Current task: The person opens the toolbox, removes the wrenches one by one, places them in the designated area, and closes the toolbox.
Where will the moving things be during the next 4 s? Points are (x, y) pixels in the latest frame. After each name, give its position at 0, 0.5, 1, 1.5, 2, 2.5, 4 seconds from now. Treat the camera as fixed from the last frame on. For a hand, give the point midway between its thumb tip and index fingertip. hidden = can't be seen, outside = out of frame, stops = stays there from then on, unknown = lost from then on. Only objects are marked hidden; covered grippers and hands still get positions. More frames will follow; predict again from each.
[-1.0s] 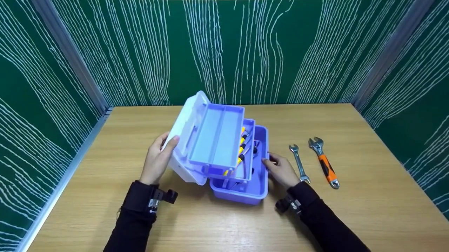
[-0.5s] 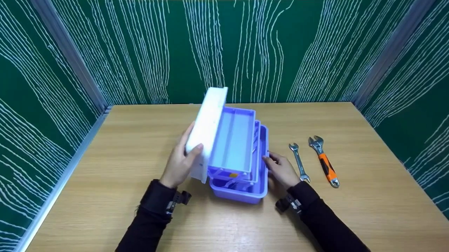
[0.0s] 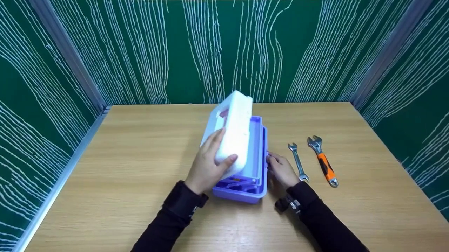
left hand: (240, 139) (267, 158) (275, 167) stops
right hand: (276, 152) (276, 151) (276, 152) (277, 153) (273, 159) (283, 158) (278, 151)

